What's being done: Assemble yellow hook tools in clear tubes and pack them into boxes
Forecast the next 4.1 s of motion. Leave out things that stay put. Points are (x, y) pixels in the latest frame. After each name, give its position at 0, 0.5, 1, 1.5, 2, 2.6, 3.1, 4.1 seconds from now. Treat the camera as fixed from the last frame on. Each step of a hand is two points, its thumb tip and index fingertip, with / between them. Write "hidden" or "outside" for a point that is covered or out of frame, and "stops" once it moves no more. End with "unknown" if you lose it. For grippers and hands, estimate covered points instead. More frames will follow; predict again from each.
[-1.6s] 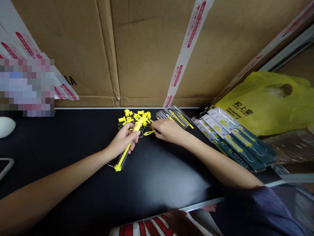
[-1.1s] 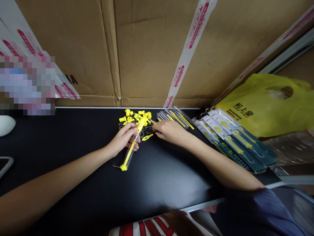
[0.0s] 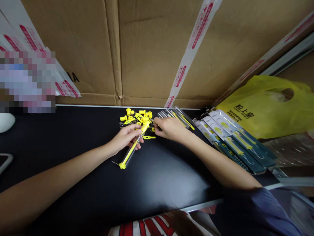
clear tube spring scale with yellow caps: (134, 145) (134, 145) (133, 147) (134, 145) (130, 148) (134, 159) (132, 160) (134, 164)
metal wire loop handle: hidden (161, 123) (167, 138) (167, 136) (159, 137) (156, 143) (157, 145) (160, 139)
left hand: (141, 131)/(143, 130) (144, 131)/(144, 130) (145, 134)/(146, 133) (145, 133)/(145, 132) (143, 134)/(142, 136) (149, 143)/(147, 145) (151, 145)/(147, 147) (151, 140)/(147, 148)
right hand: (157, 128)/(156, 127) (161, 120)/(162, 117) (150, 134)/(149, 130) (151, 127)/(150, 125) (161, 134)/(159, 134) (162, 140)/(159, 140) (161, 143)/(156, 144) (151, 145)/(156, 150)

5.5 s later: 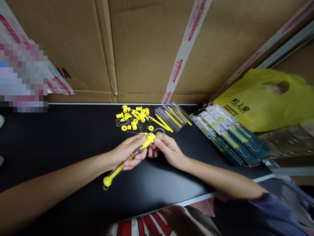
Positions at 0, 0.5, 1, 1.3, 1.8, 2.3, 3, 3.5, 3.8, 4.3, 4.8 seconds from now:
clear tube spring scale with yellow caps: (130, 159) (131, 157) (134, 152) (137, 152) (153, 139) (160, 135) (166, 129) (168, 132) (175, 127) stops
metal wire loop handle: (159, 134) (158, 132) (153, 148) (157, 143) (162, 134) (167, 127) hidden hidden hidden hidden hidden
left hand: (149, 137)/(148, 149) (148, 136)/(147, 146) (149, 144)/(150, 132) (151, 145)/(151, 130) (150, 137)/(150, 132) (160, 154)/(156, 154) (157, 155)/(156, 146) (161, 168)/(149, 168) (160, 184)/(150, 181) (160, 188)/(150, 184) (162, 179)/(153, 176)
right hand: (156, 140)/(156, 148) (156, 138)/(155, 144) (153, 146)/(152, 140) (152, 145)/(150, 143) (165, 125)/(156, 123) (172, 117)/(160, 119) (172, 115)/(166, 115) (177, 109)/(167, 118) (184, 104)/(175, 113) stops

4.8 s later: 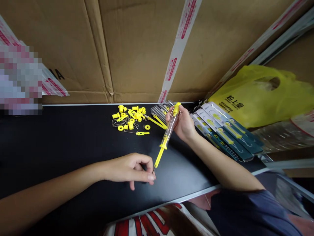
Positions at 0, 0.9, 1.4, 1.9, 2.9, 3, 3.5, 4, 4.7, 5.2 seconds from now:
clear tube spring scale with yellow caps: (170, 127) (141, 130) (142, 133) (132, 115) (139, 132) (139, 133) (139, 137) (136, 135) (126, 144) (124, 144)
long white and teal product box: (227, 124) (232, 131) (226, 125) (177, 134) (170, 145) (170, 145) (171, 146) (175, 147) (176, 145) (176, 144)
left hand: (157, 178)/(149, 175) (141, 136)/(136, 142) (142, 138)/(138, 143) (131, 124)/(133, 124) (138, 139)/(136, 140) (137, 139)/(136, 139) (140, 145)/(138, 142) (140, 141)/(135, 139) (125, 149)/(128, 144) (127, 148)/(126, 146)
right hand: (179, 104)/(171, 111) (194, 105)/(199, 100) (209, 114)/(213, 110) (174, 134)/(171, 128) (147, 147)/(140, 140) (147, 148)/(141, 141) (144, 151)/(141, 141) (143, 153)/(144, 142) (150, 150)/(142, 137) (150, 151)/(144, 139)

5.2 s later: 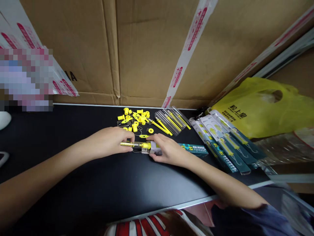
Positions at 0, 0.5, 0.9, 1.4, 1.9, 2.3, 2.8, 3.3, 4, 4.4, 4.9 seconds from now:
clear tube spring scale with yellow caps: (129, 145) (129, 146) (129, 146) (133, 148) (137, 147) (137, 144) (139, 133) (141, 131) (140, 138) (141, 137) hidden
long white and teal product box: (179, 149) (178, 149) (178, 149) (175, 149) (172, 145) (167, 145) (172, 141) (174, 140) (172, 142) (170, 144) (171, 146)
left hand: (131, 148)/(130, 147) (134, 149)/(133, 147) (135, 149)/(134, 147) (141, 151)/(139, 147) (140, 149)/(141, 142) (144, 144)/(146, 137) (135, 123)/(134, 127) (133, 128)/(130, 129) (136, 136)/(134, 138) (138, 139)/(138, 138) (142, 141)/(141, 142)
right hand: (153, 154)/(147, 141) (152, 154)/(146, 142) (151, 155)/(145, 142) (149, 157)/(142, 145) (153, 158)/(150, 138) (153, 153)/(153, 145) (156, 144)/(157, 136) (157, 143)/(159, 134) (156, 146)/(156, 137) (155, 147)/(149, 134) (153, 150)/(151, 139)

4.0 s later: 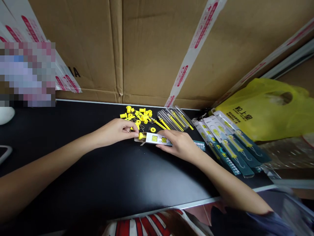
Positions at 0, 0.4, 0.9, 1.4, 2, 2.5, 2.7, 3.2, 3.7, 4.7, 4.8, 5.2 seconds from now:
left hand: (139, 135)/(136, 137) (141, 137)/(140, 137) (144, 140)/(143, 141) (145, 141)/(144, 143) (141, 142)/(148, 138) (144, 144)/(140, 145) (142, 138)/(139, 141) (140, 141)/(139, 144) (146, 136)/(143, 140) (145, 138)/(141, 141) (145, 139)/(142, 142) (144, 139)/(145, 143)
right hand: (158, 145)/(158, 136) (157, 147)/(151, 133) (155, 149)/(153, 138) (154, 150)/(153, 139) (156, 147)/(154, 136) (157, 146)/(156, 134) (158, 145)/(157, 133) (156, 149)/(151, 137) (154, 149)/(152, 136) (158, 145)/(156, 133) (156, 147)/(154, 135) (154, 147)/(154, 135)

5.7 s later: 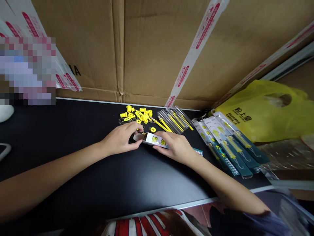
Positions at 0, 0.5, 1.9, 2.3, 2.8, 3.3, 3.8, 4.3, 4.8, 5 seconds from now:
long white and teal product box: (173, 146) (172, 148) (172, 147) (173, 147) (151, 131) (149, 127) (149, 119) (140, 98) (138, 102) (137, 102)
left hand: (140, 140)/(142, 133) (139, 139)/(142, 140) (148, 139)/(139, 140) (148, 147)/(142, 144) (129, 118)/(121, 120) (127, 116)/(120, 119) (125, 111)/(116, 113) (117, 103)/(115, 94) (119, 108)/(118, 100) (121, 108)/(123, 101)
right hand: (155, 147)/(155, 137) (152, 151)/(152, 141) (153, 148)/(153, 137) (153, 149)/(152, 138) (169, 150)/(164, 135) (170, 141)/(170, 133) (168, 128)/(170, 120) (158, 105)/(159, 99) (156, 104)/(159, 100) (164, 105)/(166, 100)

